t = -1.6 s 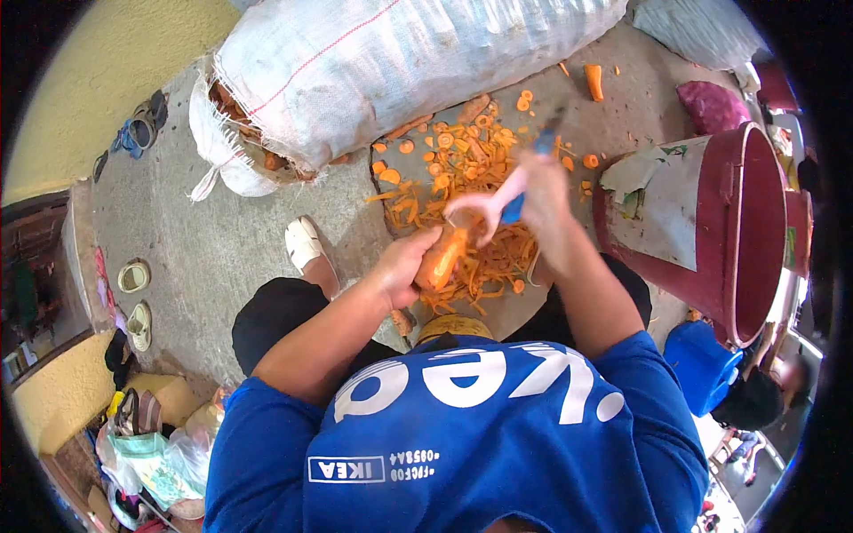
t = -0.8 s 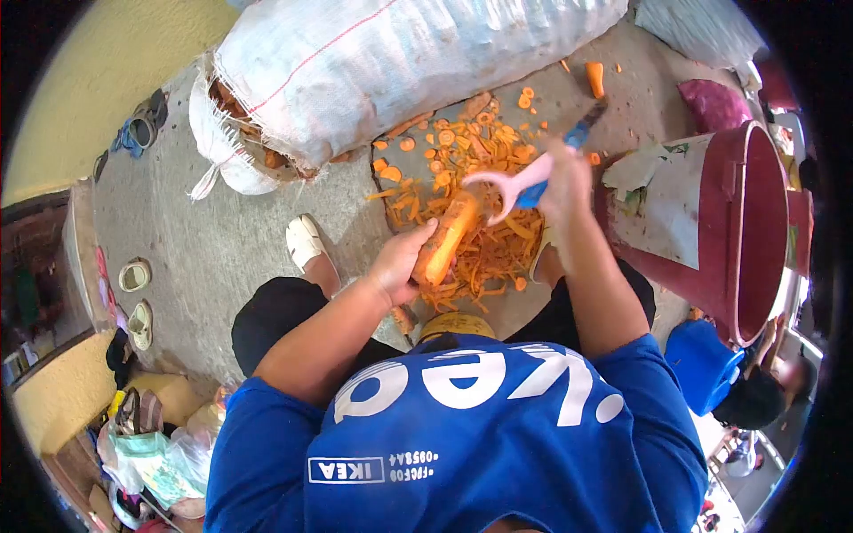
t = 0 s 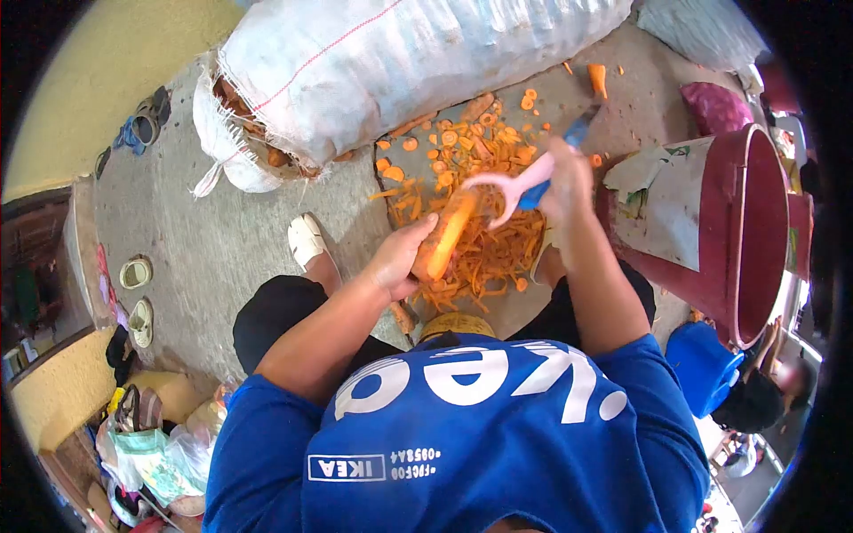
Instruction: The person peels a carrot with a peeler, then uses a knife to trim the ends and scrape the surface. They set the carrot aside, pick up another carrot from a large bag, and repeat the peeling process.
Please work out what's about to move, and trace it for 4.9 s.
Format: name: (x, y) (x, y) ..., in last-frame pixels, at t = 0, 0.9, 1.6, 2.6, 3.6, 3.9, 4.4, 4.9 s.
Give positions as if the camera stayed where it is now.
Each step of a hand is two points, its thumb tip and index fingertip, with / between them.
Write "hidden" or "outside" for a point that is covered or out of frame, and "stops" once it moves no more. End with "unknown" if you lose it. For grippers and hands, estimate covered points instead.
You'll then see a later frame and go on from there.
large orange carrot: (446, 236) (449, 233) (453, 232) (450, 249) (454, 228) (449, 242) stops
pink Y-shaped peeler: (512, 187) (475, 239) (480, 238) (484, 226) (474, 244) (501, 200) (526, 166) (525, 170)
blue-handled knife: (569, 141) (515, 163) (514, 157) (522, 153) (513, 160) (558, 140) (587, 135) (586, 136)
left hand: (430, 216)/(452, 228) (435, 212)/(461, 227) (438, 216)/(462, 228) (442, 222)/(463, 231) (442, 219)/(463, 230) (440, 221)/(459, 232) (449, 234)/(466, 236) (442, 228)/(460, 238)
right hand: (545, 136)/(551, 144) (488, 173)/(497, 174) (490, 171)/(497, 174) (495, 167)/(502, 168) (484, 180)/(495, 180) (529, 147)/(537, 151) (561, 128)/(565, 132) (556, 133)/(563, 135)

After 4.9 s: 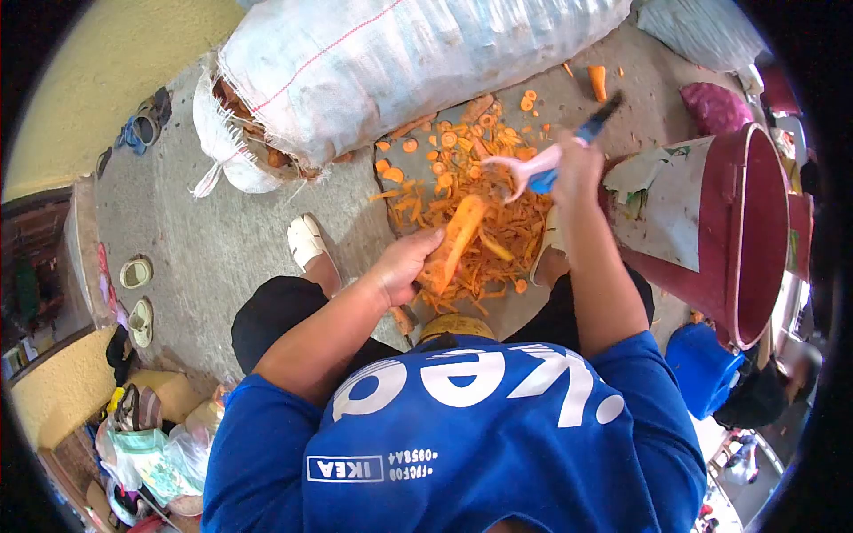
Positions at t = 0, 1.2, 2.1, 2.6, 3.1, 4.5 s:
large orange carrot: (452, 245) (458, 243) (454, 231) (419, 224) stops
pink Y-shaped peeler: (522, 171) (488, 211) (539, 177) (483, 223) hidden hidden
blue-handled knife: (584, 136) (532, 148) (590, 128) (470, 208) stops
left hand: (439, 229)/(458, 239) (460, 287)/(467, 239) (450, 286)/(456, 221) (435, 228)/(432, 226) (433, 231)/(420, 227) (439, 230)/(433, 236)
right hand: (554, 133)/(561, 135) (511, 152)/(518, 157) (560, 132)/(569, 140) (479, 217)/(490, 210) (483, 226)/(488, 219) (488, 224)/(490, 216)

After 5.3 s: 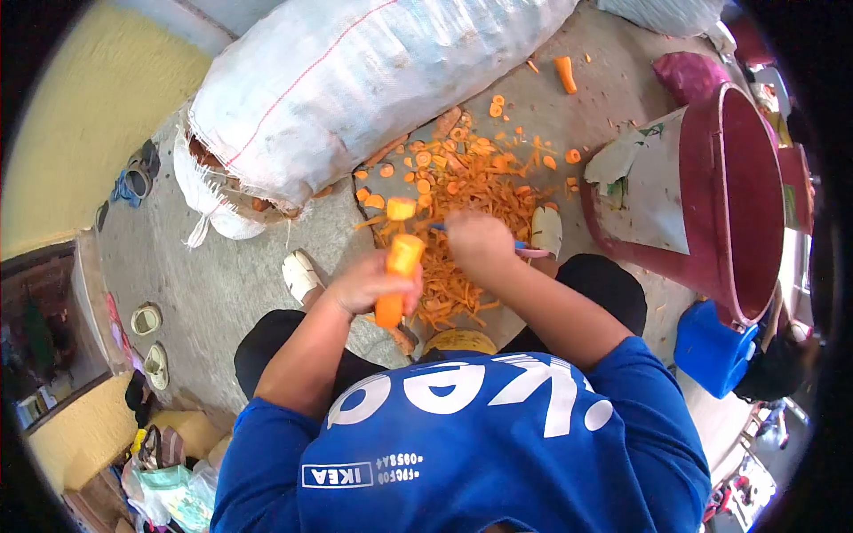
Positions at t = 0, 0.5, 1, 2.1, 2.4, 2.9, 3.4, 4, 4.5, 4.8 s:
large orange carrot: (397, 278) (382, 250) (393, 257) (377, 229) (395, 230) (380, 243) (383, 247) (388, 250) (392, 246) (414, 260)
pink Y-shaped peeler: (530, 252) (521, 252) (510, 252) (449, 287) (453, 269) (436, 244) (500, 252) (503, 257) (502, 258) (479, 250)
blue-handled knife: (441, 227) (426, 225) (426, 235) (426, 218) (439, 200) (421, 232) (418, 235) (419, 236) (421, 237) (435, 224)
left hand: (418, 290)/(420, 283) (404, 254)/(397, 250) (406, 264)/(397, 264) (382, 228)/(371, 214) (393, 256)/(386, 230) (396, 249)/(395, 247) (398, 249)/(395, 252) (407, 255)/(403, 261) (412, 259)/(408, 266) (434, 281)/(434, 267)
right hand: (459, 233)/(460, 229) (440, 234)/(447, 226) (448, 237)/(452, 231) (417, 252)/(416, 246) (423, 227)/(426, 221) (430, 241)/(441, 231) (442, 238)/(444, 232) (444, 241)/(446, 235) (445, 240)/(447, 236) (444, 235)/(452, 229)

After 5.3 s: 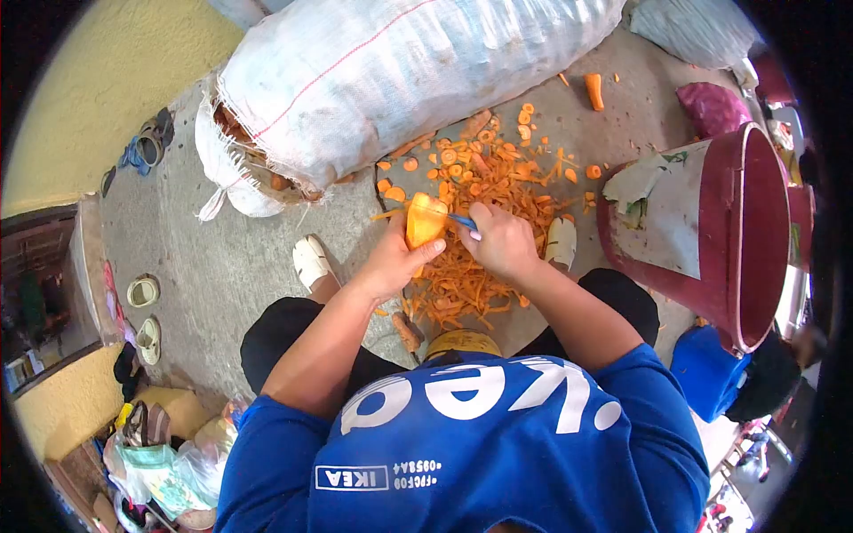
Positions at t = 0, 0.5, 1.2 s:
large orange carrot: (424, 229) (423, 227) (444, 263)
left hand: (441, 246)/(428, 216) (440, 250)/(437, 235) (458, 297)/(455, 279)
right hand: (466, 230)/(479, 221) (469, 234)/(480, 224) (492, 246)/(494, 242)

